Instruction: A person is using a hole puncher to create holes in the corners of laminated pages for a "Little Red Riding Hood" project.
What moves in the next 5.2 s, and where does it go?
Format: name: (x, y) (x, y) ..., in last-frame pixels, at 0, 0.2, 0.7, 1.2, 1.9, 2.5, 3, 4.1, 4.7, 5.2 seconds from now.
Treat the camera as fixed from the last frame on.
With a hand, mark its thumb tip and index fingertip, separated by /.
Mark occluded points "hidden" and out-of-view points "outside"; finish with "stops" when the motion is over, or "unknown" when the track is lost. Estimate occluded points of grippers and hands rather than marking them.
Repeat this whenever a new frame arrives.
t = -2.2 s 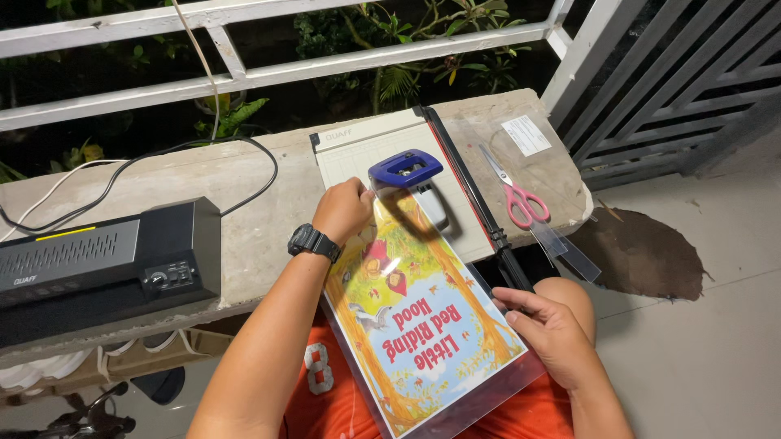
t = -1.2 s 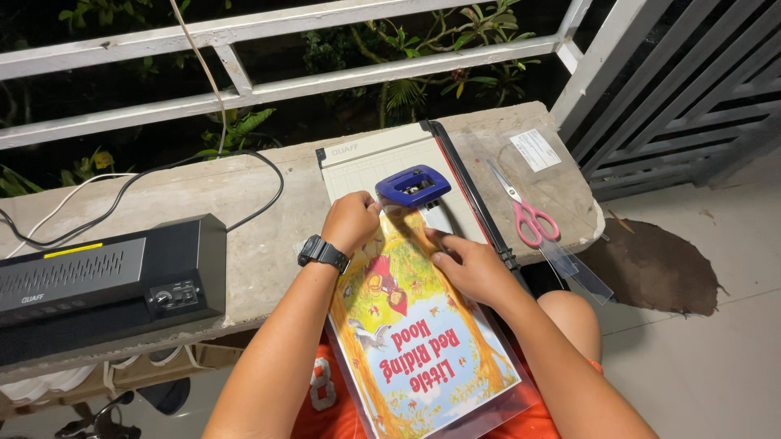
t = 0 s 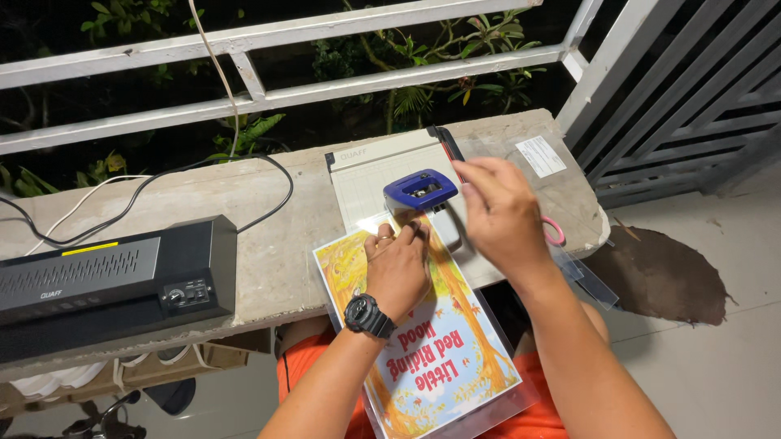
laminated Little Red Riding Hood page: (417, 329) (417, 329) (423, 325) (418, 339) (427, 337) (450, 326) (407, 328) (399, 327) (392, 326) (389, 326)
left hand: (423, 256)/(426, 237) (422, 258)/(427, 236) (421, 263)/(429, 237) (412, 287)/(407, 260) (346, 274)/(337, 248) (372, 301)/(375, 293) outside outside outside outside
right hand: (470, 192)/(455, 173) (430, 227)/(421, 215) (420, 224)/(417, 203) (456, 303)/(467, 272) (478, 314)/(486, 290) (501, 298)/(506, 268) (461, 291)/(459, 271) (454, 296)/(453, 278) (448, 299)/(448, 281) (445, 300)/(446, 284)

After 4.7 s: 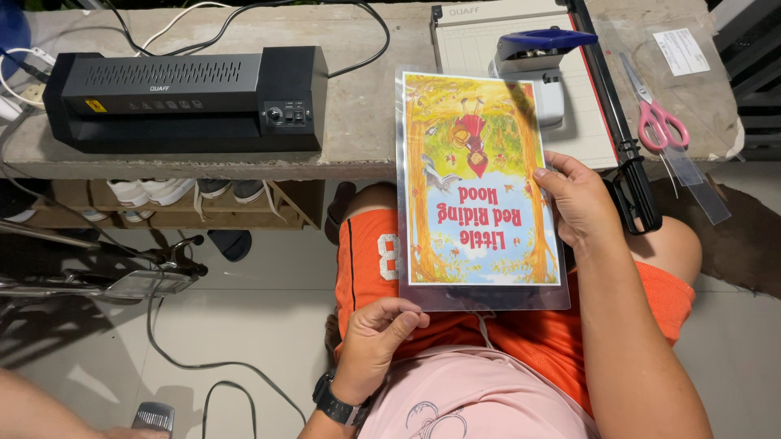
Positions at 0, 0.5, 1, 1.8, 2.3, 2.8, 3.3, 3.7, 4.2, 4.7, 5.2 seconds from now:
laminated Little Red Riding Hood page: (478, 189) (476, 188) (421, 213) (447, 149) (438, 156) (435, 163) (444, 156) (446, 159) stops
pink-handled scissors: (649, 107) (649, 107) (649, 107) (649, 107) (649, 107) (637, 105) (735, 78) (585, 275) (588, 258) (576, 268) (579, 263)
clear plastic offcut strip: (677, 159) (677, 159) (677, 159) (679, 142) (650, 81) (622, 21) (622, 21) (622, 21) hidden hidden hidden
left hand: (415, 323)/(420, 319) (414, 322)/(418, 318) (432, 339)/(441, 349) (488, 228)/(487, 237) (501, 219)/(498, 210) (515, 226)/(513, 227) (540, 208)/(544, 199) (549, 215)/(549, 207) (550, 219)/(550, 212) stops
right hand: (536, 179)/(538, 164) (534, 180)/(537, 165) (491, 168)/(484, 140) (660, 176)/(669, 141) (674, 124)/(673, 111) (641, 145)/(634, 122) (709, 123)/(686, 101) (565, 326)/(566, 287) (591, 298)/(557, 271) (557, 304)/(558, 274) (560, 300)/(564, 275)

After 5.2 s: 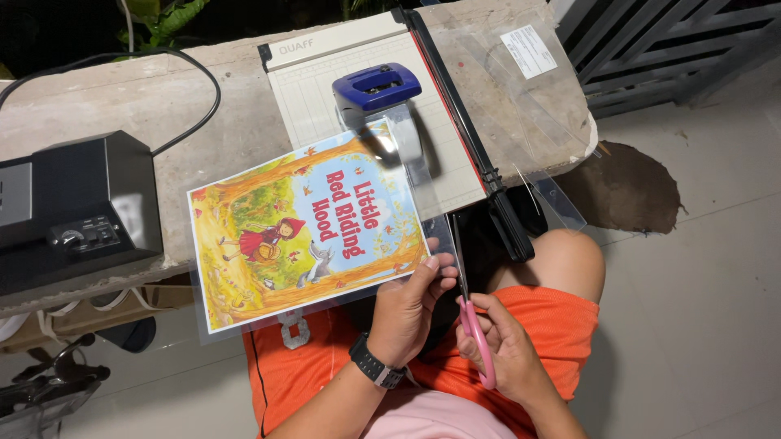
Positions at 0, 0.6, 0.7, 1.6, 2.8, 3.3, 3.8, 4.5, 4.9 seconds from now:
laminated Little Red Riding Hood page: (315, 226) (313, 228) (314, 227) (313, 227) (310, 230) (309, 233) (308, 233) (306, 239) (302, 238)
pink-handled scissors: (467, 307) (469, 307) (469, 308) (470, 312) (471, 310) (469, 307) (467, 307) (571, 197) (525, 114)
left hand: (434, 267)/(435, 250) (435, 267)/(436, 250) (435, 267)/(436, 250) (433, 265)/(435, 248) (432, 266)/(433, 249) (431, 265)/(432, 248) (430, 263)/(431, 247) (423, 268)/(438, 251) (435, 273)/(457, 267)
right hand: (460, 345)/(462, 311) (461, 347)/(462, 312) (460, 347)/(464, 313) (462, 350)/(460, 317) (462, 347)/(461, 315) (457, 348)/(461, 311) (457, 347)/(460, 313) (548, 254)/(565, 204) (525, 141)/(530, 131)

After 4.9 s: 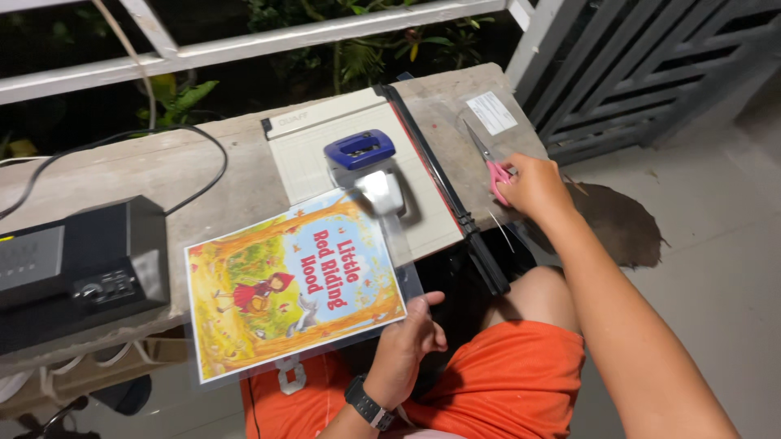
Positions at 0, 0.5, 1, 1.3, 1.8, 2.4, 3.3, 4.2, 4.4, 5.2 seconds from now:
laminated Little Red Riding Hood page: (299, 283) (285, 287) (294, 273) (296, 272) (271, 294) (359, 322) (355, 335) (304, 365) (288, 350) (307, 298)
left hand: (422, 308)/(443, 303) (401, 308)/(421, 298) (410, 299)/(426, 287) (412, 298)/(427, 287) (347, 337)/(363, 316) (338, 394)/(348, 379) (270, 343)/(281, 317) (212, 346)/(240, 328) (156, 385)/(223, 346) outside/(248, 361)
right hand: (495, 187)/(499, 179) (479, 197)/(468, 194) (414, 313)/(451, 325) (398, 176)/(393, 154) (347, 265)/(340, 234) (467, 302)/(460, 277) (411, 300)/(398, 265) (341, 255)/(333, 242) (366, 262)/(362, 247) (388, 297)/(383, 283)

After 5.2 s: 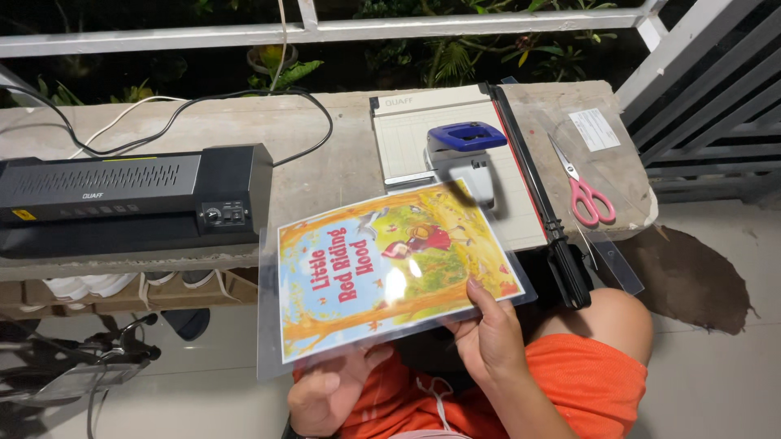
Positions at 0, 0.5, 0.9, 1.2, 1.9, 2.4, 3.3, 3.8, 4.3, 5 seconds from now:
laminated Little Red Riding Hood page: (390, 271) (385, 245) (376, 234) (383, 240) (381, 238) (382, 238) (380, 225) (380, 220) stops
left hand: (336, 383)/(340, 310) (382, 289)/(379, 265) (375, 274)/(373, 265) (393, 281)/(387, 304) (398, 278)/(402, 272) (399, 279)/(401, 288) (395, 262)/(397, 270) (398, 257)/(402, 262) (400, 251)/(405, 259) (441, 278)/(441, 286)
right hand: (470, 287)/(464, 274) (459, 262)/(451, 248) (519, 252)/(514, 236) (504, 203)/(498, 195) (494, 202)/(486, 200) (487, 208)/(486, 199) (494, 200)/(493, 186) (480, 207)/(491, 182) (485, 197)/(479, 180) (480, 198)/(479, 181)

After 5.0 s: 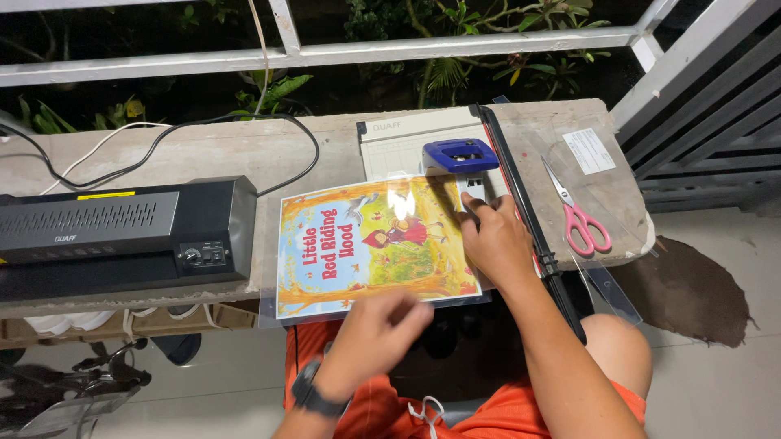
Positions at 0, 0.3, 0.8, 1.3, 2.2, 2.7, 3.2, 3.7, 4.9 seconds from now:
laminated Little Red Riding Hood page: (372, 248) (371, 246) (370, 246) (370, 248) (373, 247) (368, 274) (383, 293) (393, 333) (379, 267)
left hand: (427, 318)/(427, 326) (447, 230)/(453, 216) (449, 225)/(453, 210) (449, 229)/(454, 212) (448, 231)/(455, 214) (454, 260)/(457, 229) (451, 230)/(451, 201) (477, 266)/(471, 263) (260, 319)/(278, 285)
right hand: (468, 225)/(467, 207) (466, 224)/(465, 207) (495, 207)/(495, 201) (473, 197)/(460, 187) (474, 190)/(473, 164) (463, 269)/(482, 242) (479, 294)/(476, 280) (483, 308)/(479, 295) (497, 307)/(507, 297)

